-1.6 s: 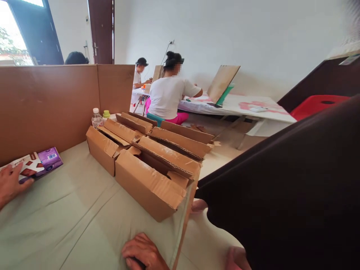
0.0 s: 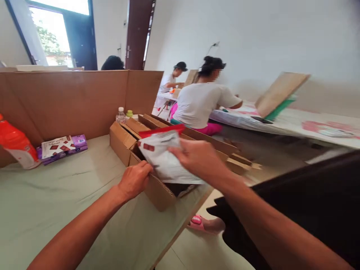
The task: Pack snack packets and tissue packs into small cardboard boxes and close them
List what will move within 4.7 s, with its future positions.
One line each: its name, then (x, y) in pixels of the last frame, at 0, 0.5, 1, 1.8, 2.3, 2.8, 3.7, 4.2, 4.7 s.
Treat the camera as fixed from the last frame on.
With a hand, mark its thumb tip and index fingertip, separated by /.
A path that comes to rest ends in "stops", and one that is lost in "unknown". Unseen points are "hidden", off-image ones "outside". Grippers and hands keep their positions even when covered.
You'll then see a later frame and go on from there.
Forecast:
long brown cardboard box: (160, 186) (162, 172) stops
white and red snack packets: (168, 156) (91, 178) (64, 167) (64, 167) (64, 167) (64, 167) (64, 167) (64, 167) hidden
small cardboard box with torn flaps: (124, 140) (124, 140) (124, 137) (120, 140) (127, 139) (127, 139) (126, 132) stops
red and white snack bag: hidden hidden hidden (121, 137) (85, 138) (68, 159) (68, 159) hidden hidden
red-edged snack bag: hidden hidden hidden hidden hidden hidden (147, 126) (127, 139) (94, 160)
long cardboard box with wide flaps: (211, 149) (211, 149) (211, 149) (211, 149) (211, 149) (211, 149) (211, 149) (211, 149) (194, 144)
left hand: (156, 176)/(153, 174) (89, 172)/(87, 161) (89, 153)/(87, 135) (126, 146)/(123, 145) (91, 133)/(85, 130) (103, 144)/(103, 128) (140, 135)/(138, 133) unknown
right hand: (168, 149)/(172, 154) (103, 150)/(106, 156) (136, 139)/(132, 143) (119, 142)/(120, 137) (105, 122)/(106, 127) (139, 126)/(141, 127) (143, 121)/(145, 119) (146, 105)/(144, 108) (190, 153)/(181, 150)

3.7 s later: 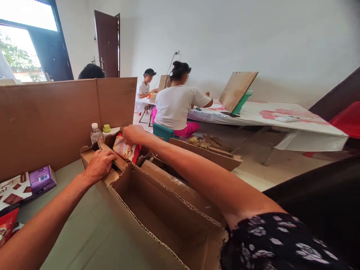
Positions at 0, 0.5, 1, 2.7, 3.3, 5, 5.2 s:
red-edged snack bag: (127, 148) (99, 178) (31, 253) stops
long cardboard box with wide flaps: (188, 176) (188, 176) (191, 176) (187, 177) (191, 179) (188, 178) (193, 185)
right hand: (121, 143)/(123, 139) (114, 132)/(112, 136) (188, 190)/(174, 181) (202, 162)/(188, 165) (174, 168)/(173, 164) (156, 139)/(152, 141) (138, 134)/(139, 132)

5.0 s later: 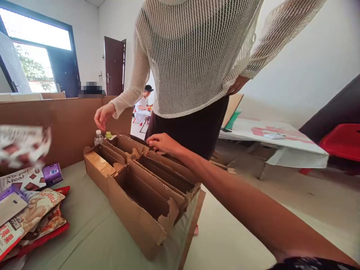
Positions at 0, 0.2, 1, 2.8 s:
right hand: (148, 143)/(145, 145) (135, 139)/(136, 138) (133, 149)/(134, 147) unknown

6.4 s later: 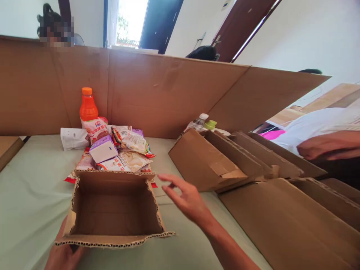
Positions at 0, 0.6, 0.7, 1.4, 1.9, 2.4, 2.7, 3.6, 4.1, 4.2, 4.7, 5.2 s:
red and clear rice cracker bag: (133, 140) (154, 134) (159, 133) (120, 202) (148, 231) (126, 228) (118, 226) (126, 232) (126, 232) hidden hidden hidden
small cardboard box with taped flaps: (114, 208) (114, 205) (110, 202) (123, 240) (141, 246) (132, 235) (132, 233) (131, 229) (130, 226) (131, 229) (130, 218) outside
left hand: (85, 237)/(82, 215) (82, 238)/(80, 210) (77, 237)/(74, 208) (82, 250)/(93, 245) (79, 254)/(88, 258) outside outside outside/(74, 224) (91, 234)/(83, 207) (92, 233)/(86, 207) (95, 248)/(102, 212) outside

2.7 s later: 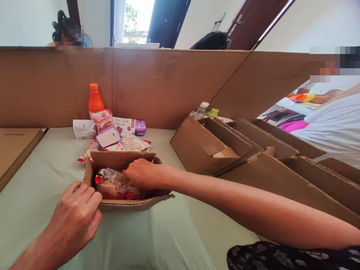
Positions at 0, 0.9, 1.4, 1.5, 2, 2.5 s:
small cardboard box with taped flaps: (125, 184) (124, 182) (124, 179) (124, 182) (127, 182) (91, 223)
left hand: (95, 199)/(97, 212) (95, 203)/(85, 173) (97, 186)/(91, 165) (98, 186)/(93, 165) (100, 198)/(105, 175) outside/(50, 241)
right hand: (132, 181)/(129, 179) (165, 200)/(158, 168) (149, 181)/(161, 152) (150, 182)/(150, 157) (153, 200)/(148, 172) (128, 227)/(112, 196)

